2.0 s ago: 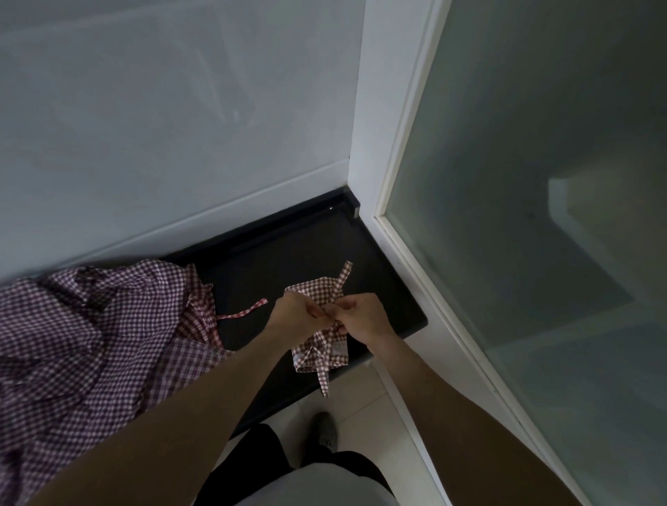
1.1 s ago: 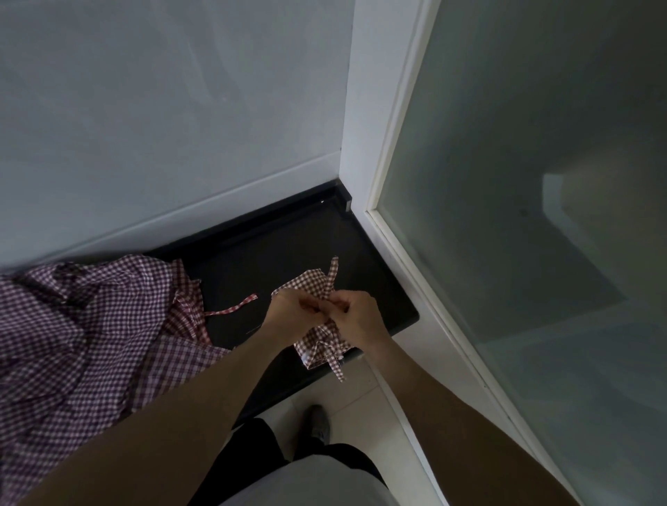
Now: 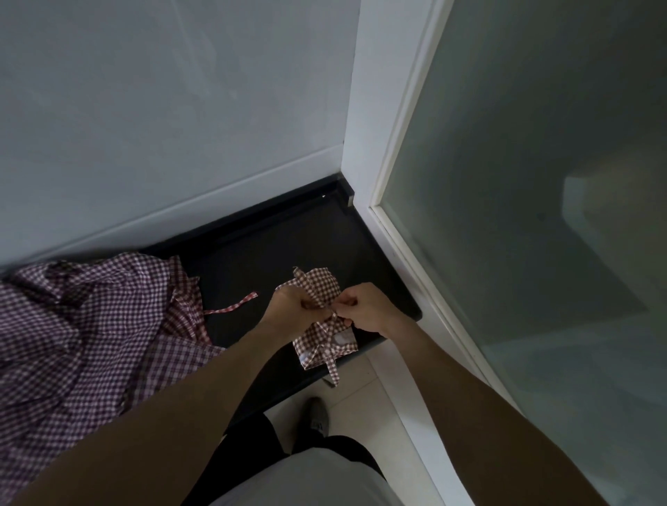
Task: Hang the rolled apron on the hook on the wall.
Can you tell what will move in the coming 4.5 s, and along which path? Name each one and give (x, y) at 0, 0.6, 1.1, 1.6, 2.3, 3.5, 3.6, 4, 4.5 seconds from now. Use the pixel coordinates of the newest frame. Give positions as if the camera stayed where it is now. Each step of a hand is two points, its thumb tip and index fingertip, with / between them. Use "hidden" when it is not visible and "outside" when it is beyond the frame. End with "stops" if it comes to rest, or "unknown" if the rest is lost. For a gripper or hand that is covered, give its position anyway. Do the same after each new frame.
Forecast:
rolled red-and-white checked apron: (318, 317) (316, 317) (312, 306) (310, 307) (302, 303) (299, 299) (299, 299) (296, 301) (291, 301)
left hand: (326, 309)/(321, 306) (317, 294)/(312, 309) (311, 281)/(311, 295) (312, 289)/(312, 293) (296, 285)/(292, 289) (301, 277)/(297, 287) (301, 278)/(297, 287) (299, 281)/(299, 285) (299, 290)/(305, 283)
right hand: (333, 306)/(333, 308) (338, 312)/(339, 310) (328, 311)/(329, 307) (324, 304)/(326, 298) (301, 324)/(315, 307) (301, 299)/(303, 296) (303, 299)/(306, 292) (302, 297)/(308, 303) (295, 293)/(300, 292)

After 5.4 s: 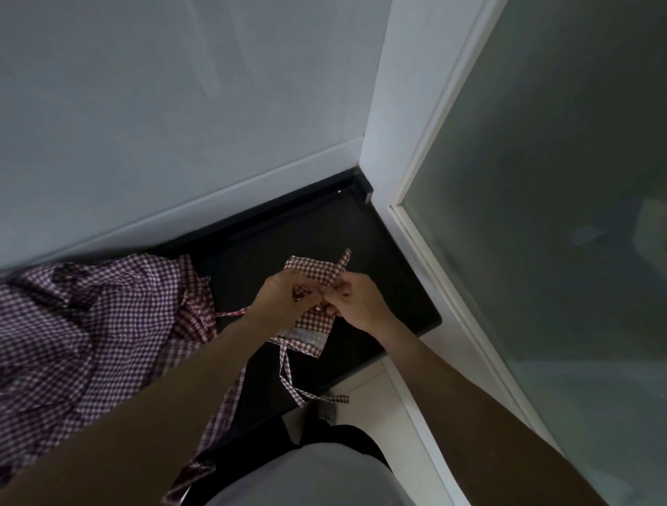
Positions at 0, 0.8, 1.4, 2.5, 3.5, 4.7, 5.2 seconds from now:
rolled red-and-white checked apron: (307, 306) (310, 311) (309, 312) (311, 309) (305, 299) (315, 290) (299, 282)
left hand: (317, 295)/(317, 289) (318, 292)/(312, 297) (321, 304)/(314, 301) (323, 306)/(319, 308) (341, 340)/(347, 324) (283, 272)/(287, 281) (253, 260)/(254, 249)
right hand: (319, 290)/(324, 291) (319, 312)/(325, 303) (313, 284)/(320, 286) (325, 272)/(332, 277) (342, 339)/(343, 343) (353, 291)/(354, 291) (329, 280)/(331, 284)

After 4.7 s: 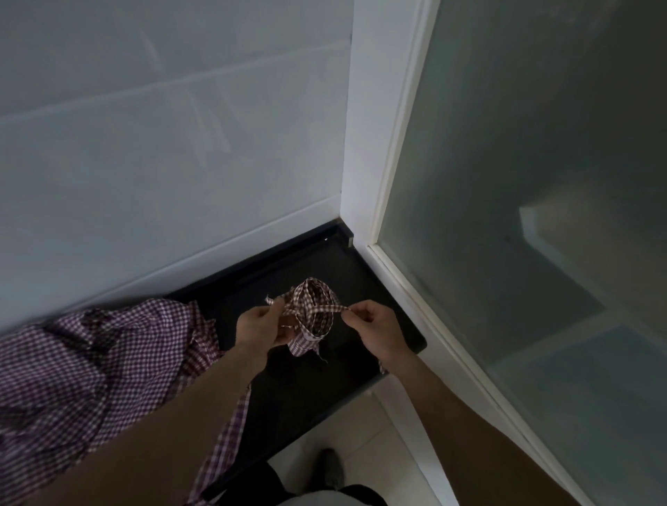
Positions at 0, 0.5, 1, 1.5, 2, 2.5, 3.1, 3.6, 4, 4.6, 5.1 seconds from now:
rolled red-and-white checked apron: (308, 315) (294, 310) (289, 314) (285, 308) (305, 311) (315, 311) (319, 309) (318, 307) (310, 301) (300, 335) (322, 344)
left hand: (281, 302)/(284, 310) (255, 291)/(256, 283) (265, 327)/(255, 315) (288, 340)/(300, 278) (318, 342)/(301, 280) (306, 295)/(300, 290) (292, 295)/(285, 290) (323, 336)/(318, 302) (311, 300)/(308, 293) (285, 307)/(292, 324) (307, 335)/(310, 353)
right hand: (341, 313)/(342, 314) (321, 308)/(322, 312) (317, 311)/(317, 315) (321, 298)/(311, 302) (330, 300)/(321, 302) (334, 304)/(330, 308) (342, 304)/(339, 309) (335, 302)/(329, 308) (335, 294)/(328, 307) (304, 365)/(315, 310) (320, 344)/(339, 359)

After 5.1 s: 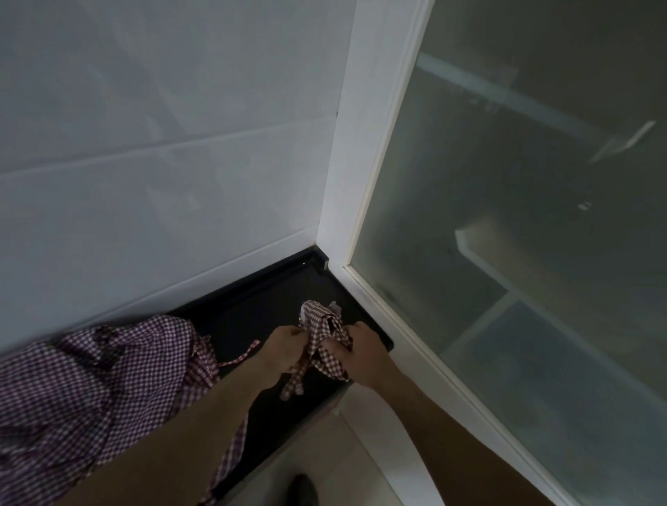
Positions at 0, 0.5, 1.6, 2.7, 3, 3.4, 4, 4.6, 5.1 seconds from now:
rolled red-and-white checked apron: (323, 338) (314, 338) (285, 362) (295, 361) (297, 361) (303, 364) (311, 358) (318, 327) (321, 306)
left hand: (310, 332)/(312, 347) (279, 354)/(274, 362) (256, 376)/(245, 381) (291, 354)/(293, 363) (287, 357)/(290, 364) (289, 368)/(298, 365) (303, 338)/(301, 322) (309, 313)/(304, 303) (320, 282)/(313, 285)
right hand: (324, 336)/(337, 348) (310, 327)/(325, 343) (258, 377)/(263, 354) (303, 351)/(299, 354) (301, 354)/(299, 342) (315, 323)/(317, 329) (319, 335)/(315, 341) (320, 309)/(314, 308) (324, 271)/(320, 285)

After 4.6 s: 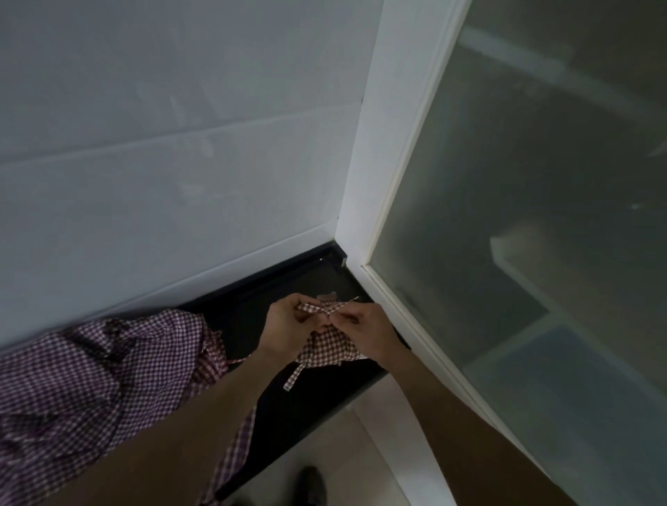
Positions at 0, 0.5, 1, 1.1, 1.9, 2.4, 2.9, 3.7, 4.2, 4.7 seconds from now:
rolled red-and-white checked apron: (329, 335) (333, 317) (338, 298) (342, 301) (330, 314) (332, 308) (325, 296) (314, 304) (311, 315) (303, 317)
left hand: (320, 319)/(316, 308) (333, 290)/(325, 294) (335, 281)/(344, 280) (337, 278)/(341, 281) (331, 276)/(318, 276) (332, 261)/(309, 270) (301, 251)/(292, 250) (267, 260)/(252, 270) (251, 268)/(236, 277) (265, 272)/(266, 285)
right hand: (332, 316)/(327, 313) (338, 277)/(333, 294) (347, 266)/(344, 285) (351, 266)/(351, 288) (317, 298)/(335, 290) (335, 278)/(331, 288) (346, 283)/(343, 304) (357, 287)/(365, 307) (364, 303)/(363, 318) (354, 282)/(335, 292)

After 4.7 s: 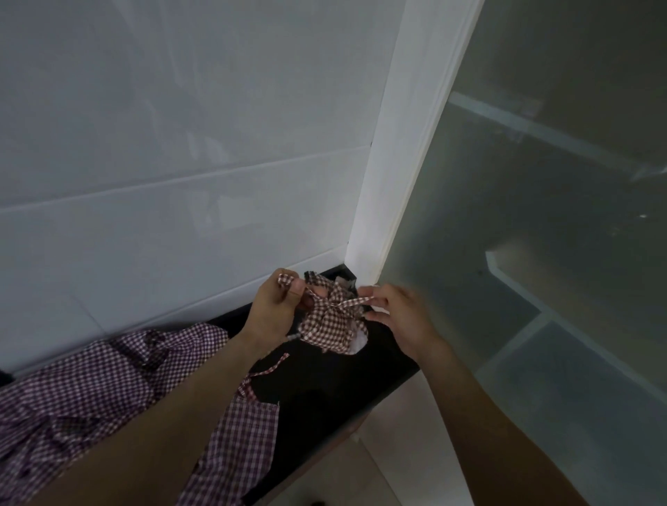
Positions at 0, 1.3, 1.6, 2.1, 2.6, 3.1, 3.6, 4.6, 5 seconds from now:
rolled red-and-white checked apron: (332, 316) (329, 346) (335, 359) (328, 389) (316, 394) (315, 397) (314, 395) (323, 390) (325, 392)
left hand: (301, 278)/(303, 288) (329, 310)/(316, 309) (326, 322)/(312, 328) (315, 369)/(313, 362) (297, 375)/(299, 380) (311, 386)/(304, 374) (306, 379)/(305, 377) (308, 383)/(301, 393) (307, 388)/(298, 405)
right hand: (374, 287)/(359, 295) (332, 310)/(328, 318) (333, 313)/(333, 335) (324, 353)/(322, 366) (310, 361)/(307, 372) (309, 364)/(307, 374) (305, 377)/(309, 363) (311, 392)/(313, 391) (311, 402)/(316, 403)

